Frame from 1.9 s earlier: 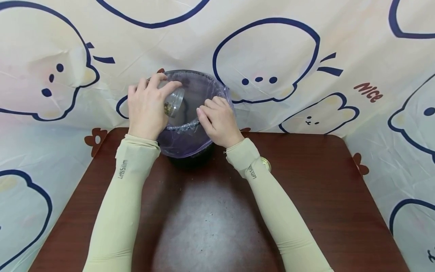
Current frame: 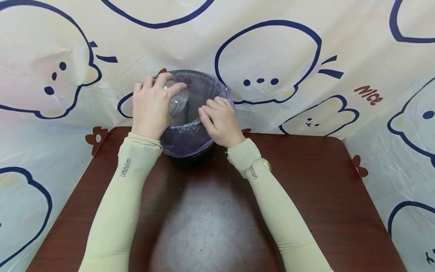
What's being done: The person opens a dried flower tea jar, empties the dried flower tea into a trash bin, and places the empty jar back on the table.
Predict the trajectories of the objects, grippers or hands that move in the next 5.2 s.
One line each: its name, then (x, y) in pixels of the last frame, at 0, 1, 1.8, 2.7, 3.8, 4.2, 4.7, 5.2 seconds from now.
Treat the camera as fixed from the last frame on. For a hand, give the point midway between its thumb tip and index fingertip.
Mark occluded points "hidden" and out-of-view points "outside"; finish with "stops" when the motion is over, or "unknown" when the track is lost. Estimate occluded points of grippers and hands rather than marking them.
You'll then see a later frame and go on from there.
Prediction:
clear plastic tea jar: (173, 100) (174, 99) (171, 95) (164, 87) (171, 94) (178, 97) (199, 114) (221, 132)
left hand: (171, 94) (174, 90) (171, 93) (162, 83) (169, 89) (178, 92) (198, 111) (217, 129)
right hand: (200, 116) (199, 116) (199, 116) (199, 116) (197, 115) (201, 110) (211, 115) (220, 134)

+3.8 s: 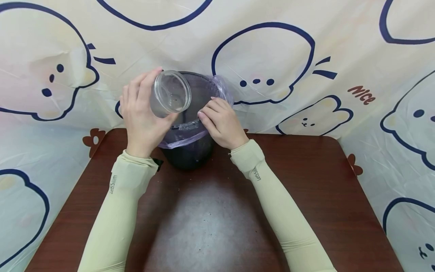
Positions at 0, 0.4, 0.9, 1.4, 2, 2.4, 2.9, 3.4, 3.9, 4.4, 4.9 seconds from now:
clear plastic tea jar: (169, 94) (176, 97) (197, 115) (218, 132) (227, 147) (231, 155) (229, 162) (228, 169) (228, 172) stops
left hand: (167, 89) (176, 93) (195, 112) (215, 128) (221, 146) (222, 154) (221, 162) (220, 169) (220, 172) stops
right hand: (195, 115) (198, 111) (208, 115) (217, 133) (224, 150) (228, 157) (227, 163) (226, 168) (226, 173) stops

